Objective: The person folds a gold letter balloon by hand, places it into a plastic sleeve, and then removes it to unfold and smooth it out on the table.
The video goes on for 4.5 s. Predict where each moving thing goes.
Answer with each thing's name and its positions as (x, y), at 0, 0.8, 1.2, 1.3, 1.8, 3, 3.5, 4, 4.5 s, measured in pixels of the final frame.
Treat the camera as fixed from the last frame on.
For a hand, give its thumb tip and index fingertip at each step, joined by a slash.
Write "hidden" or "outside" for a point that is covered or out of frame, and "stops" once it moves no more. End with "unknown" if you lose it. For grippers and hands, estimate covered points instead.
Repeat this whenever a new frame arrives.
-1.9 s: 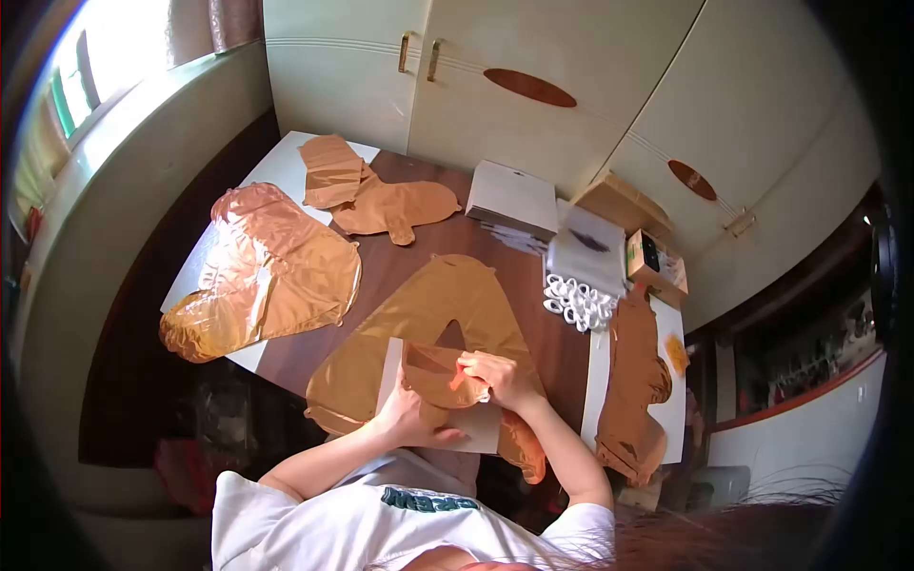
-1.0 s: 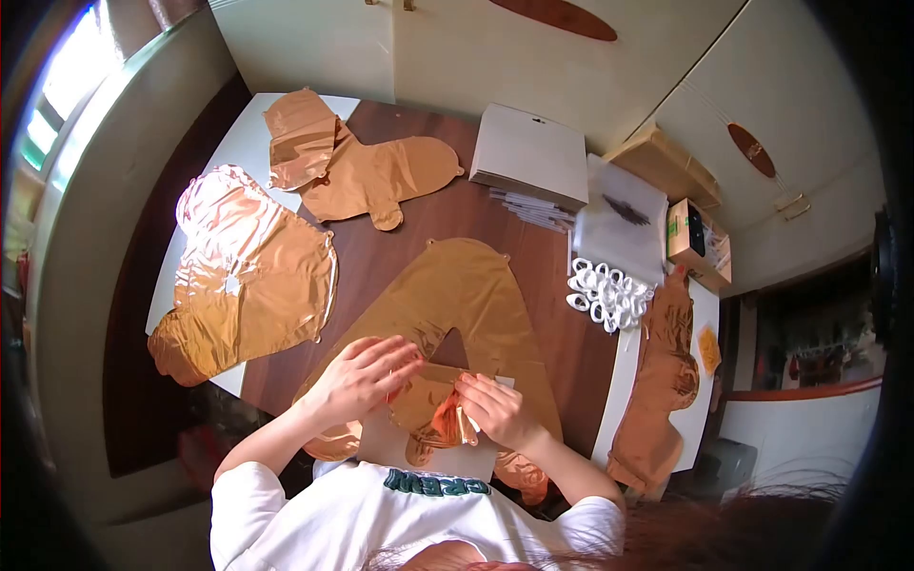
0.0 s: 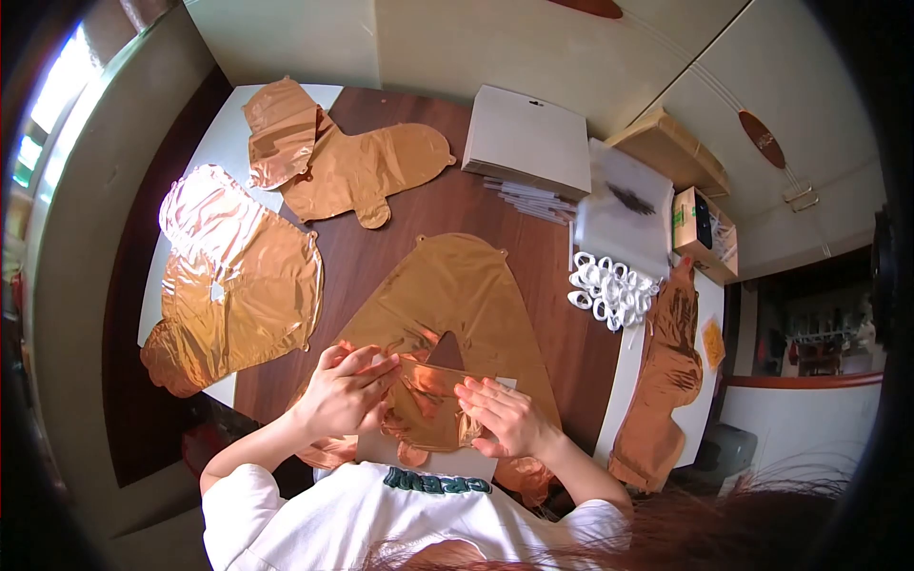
folded gold foil balloon: (427, 407) (440, 410) (448, 409) (448, 409) (432, 411) stops
left hand: (381, 400)/(394, 371) (441, 425)/(437, 368) (443, 427)/(436, 368) (443, 428)/(436, 368) (408, 426)/(391, 359) (435, 405)/(467, 379) (437, 404)/(468, 378) (437, 403)/(469, 379) (433, 409)/(469, 378)
right hand: (473, 430)/(466, 404) (469, 422)/(468, 397) (468, 419)/(474, 378) (468, 425)/(475, 378) (465, 436)/(476, 379) (413, 441)/(431, 418) (419, 436)/(433, 422) (422, 434)/(430, 435) (414, 470)/(425, 448)

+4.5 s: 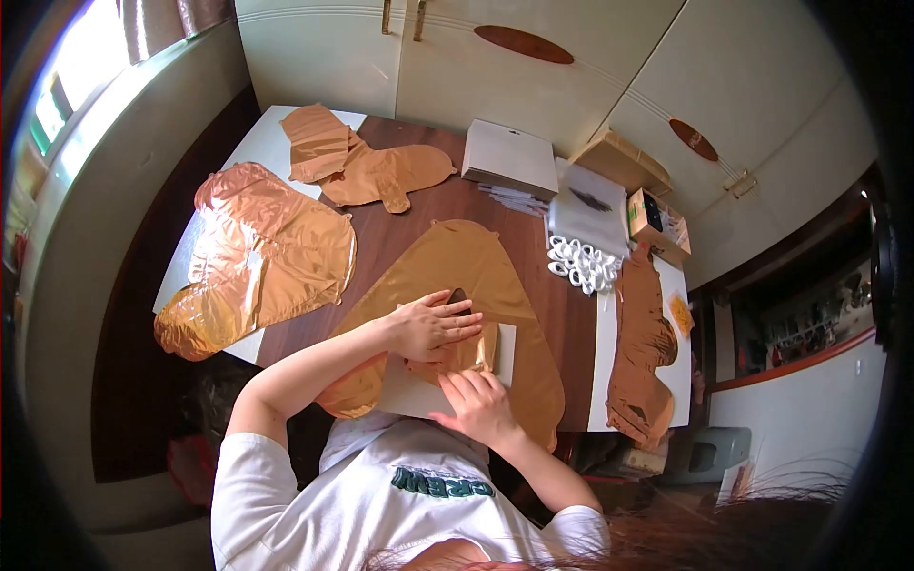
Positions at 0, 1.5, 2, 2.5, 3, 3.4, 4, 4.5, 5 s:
white backing card with hang hole: (444, 371) (430, 370) (432, 375) (429, 369) (429, 369) (430, 373) (345, 357) (317, 338) (317, 338)
left hand: (448, 355)/(477, 327) (430, 392)/(435, 354) (439, 413)/(439, 367) (437, 415)/(437, 370) (437, 416)/(436, 369) (417, 427)/(439, 395) (300, 381)/(321, 364) (444, 424)/(447, 372) (425, 425)/(443, 381)
right hand: (435, 409)/(445, 381) (449, 386)/(482, 347) (485, 356)/(459, 325) (496, 355)/(435, 312) (499, 355)/(433, 309) (499, 358)/(434, 310) stops

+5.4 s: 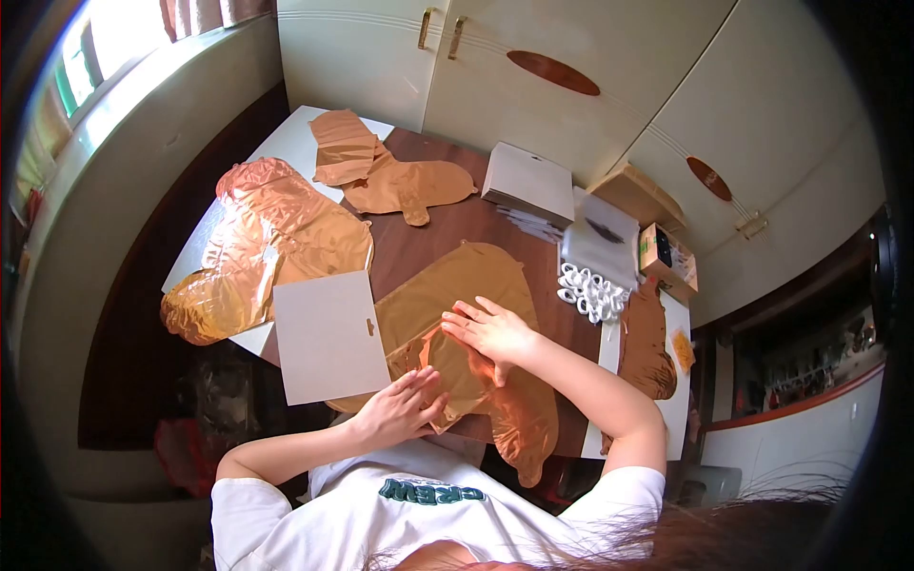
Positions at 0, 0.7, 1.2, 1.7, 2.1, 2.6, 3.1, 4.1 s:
folded gold foil balloon: (447, 374) (451, 387) (366, 390) (287, 336) (388, 369) (418, 361) stops
white backing card with hang hole: (330, 337) (330, 337) (330, 337) (340, 358) (418, 365) (428, 362) (427, 360) (421, 354)
left hand: (430, 430)/(445, 397) (417, 425)/(444, 413) (325, 398)/(337, 386) (249, 343)/(258, 334) (358, 351)/(370, 348) (394, 340)/(402, 343) (382, 344)/(388, 336) (405, 405)/(408, 327)
right hand: (504, 385)/(443, 322) (509, 406)/(446, 344) (404, 363)/(389, 332) (381, 412)/(370, 384) (449, 418)/(447, 394) (450, 389)/(454, 326) (449, 396)/(449, 324) (454, 405)/(448, 322)

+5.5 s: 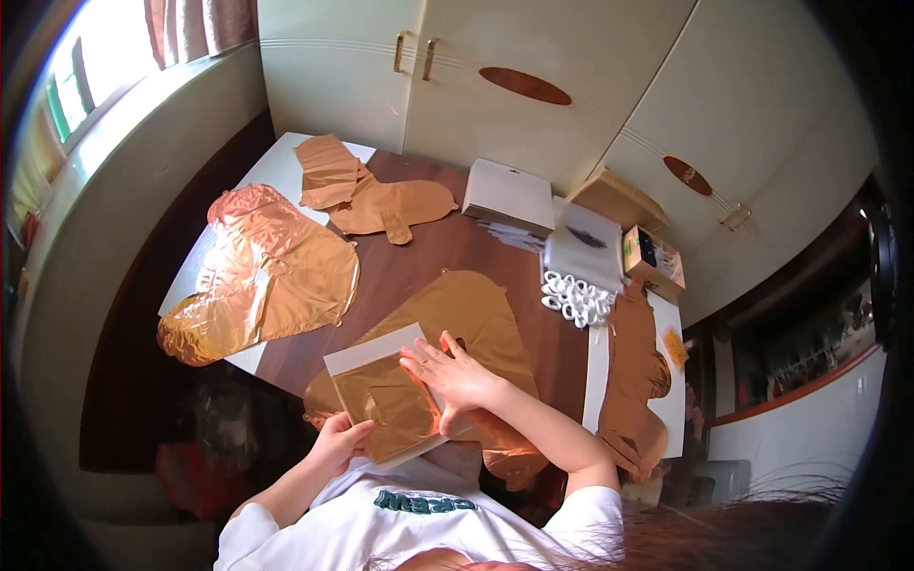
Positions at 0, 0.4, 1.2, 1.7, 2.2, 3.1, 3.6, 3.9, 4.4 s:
folded gold foil balloon: (391, 404) (387, 399) (393, 394) (361, 374) (384, 401) (381, 406) (384, 408) (377, 403) (374, 397)
white backing card with hang hole: (393, 395) (395, 389) (400, 382) (364, 361) (385, 389) (382, 394) (382, 397) (376, 391) (373, 387)
clear plastic sleeve with printed text: hidden (586, 241) (591, 217) (460, 328) (431, 322) (435, 326) (431, 329) (424, 339) (412, 341)
left hand: (369, 422)/(376, 419) (362, 420)/(369, 415) (370, 419)/(374, 410) (349, 405)/(352, 400) (372, 427)/(376, 420) (367, 430)/(371, 423) (368, 433)/(374, 427) (367, 428)/(371, 421) (372, 426)/(375, 417)
right hand: (447, 434)/(405, 357) (557, 253)/(562, 237) (588, 225)/(593, 217) (447, 342)/(451, 331) (422, 338)/(423, 327) (409, 343)/(410, 334) (407, 348)/(407, 349) (396, 360)/(398, 359) (403, 374)/(405, 375)

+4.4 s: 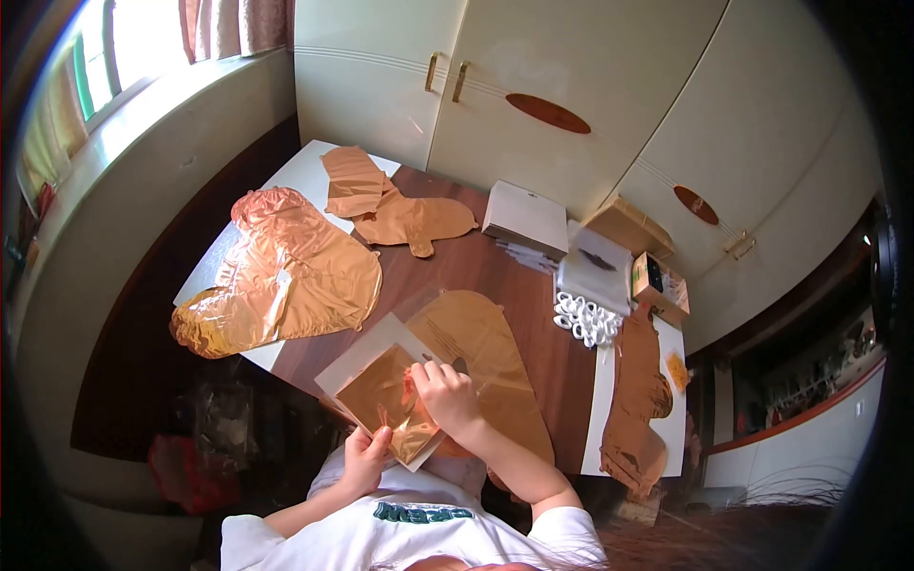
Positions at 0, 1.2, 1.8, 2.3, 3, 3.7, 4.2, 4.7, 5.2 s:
folded gold foil balloon: (390, 401) (389, 396) (389, 396) (395, 401) (393, 415) (404, 399) (416, 401) (425, 385) (432, 391)
white backing card with hang hole: (390, 391) (390, 385) (393, 385) (398, 390) (393, 405) (401, 388) (412, 390) (419, 378) (425, 385)
clear plastic sleeve with printed text: (433, 348) (422, 351) (424, 352) (427, 357) (417, 374) (409, 380) (418, 383) (421, 378) (426, 388)
left hand: (387, 430)/(390, 421) (381, 426)/(384, 415) (384, 427)/(389, 418) (393, 433)/(396, 426) (384, 445)/(386, 437) (385, 439)/(385, 445) (378, 438)/(397, 440) (388, 436)/(411, 439) (390, 440)/(393, 416)
right hand: (421, 380)/(424, 381) (429, 402)/(432, 404) (423, 397)/(430, 394) (400, 385)/(401, 383) (403, 418)/(404, 417) (403, 426)/(406, 428) (401, 442)/(401, 426) (413, 426)/(415, 409) (436, 436)/(437, 408)

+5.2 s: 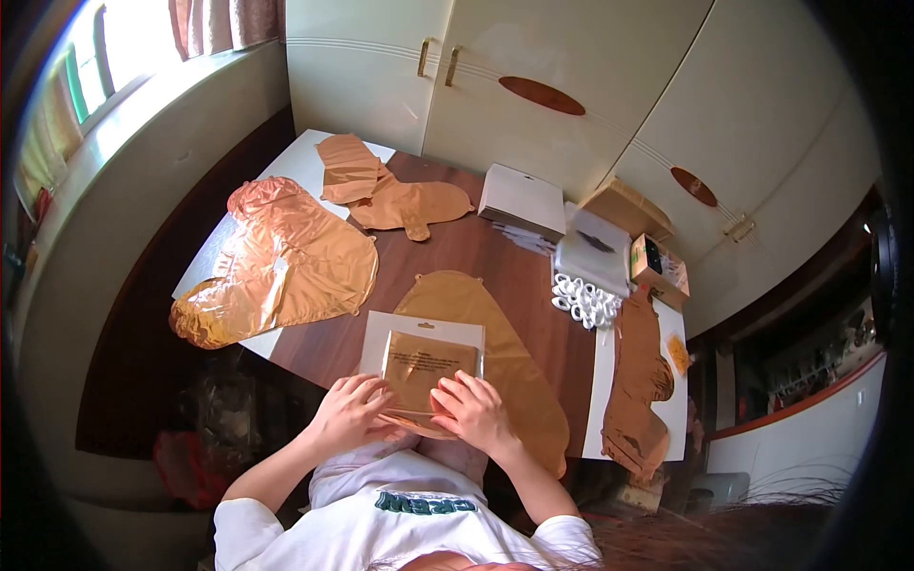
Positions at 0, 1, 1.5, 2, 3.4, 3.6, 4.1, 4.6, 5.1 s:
folded gold foil balloon: (430, 374) (427, 364) (427, 367) (429, 370) (421, 362) (421, 362) (426, 358) (432, 357) (440, 350)
white backing card with hang hole: (423, 368) (421, 359) (421, 360) (423, 360) (421, 356) (421, 355) (426, 350) (429, 350) (434, 344)
clear plastic sleeve with printed text: (424, 371) (421, 362) (421, 363) (423, 365) (421, 361) (421, 361) (426, 355) (429, 355) (433, 347)
left hand: (389, 424)/(392, 400) (429, 423)/(414, 371) (429, 423)/(409, 382) (419, 428)/(405, 388) (387, 391)/(404, 323) (382, 394)/(404, 323) (392, 391)/(406, 317) (395, 395)/(407, 321) (401, 391)/(412, 357)
right hand: (436, 420)/(436, 391) (427, 405)/(430, 391) (410, 377)/(414, 336) (409, 377)/(413, 336) (431, 416)/(458, 347) (437, 419)/(458, 346) (450, 412)/(460, 337) (440, 399)/(440, 373) (451, 393)/(447, 378)

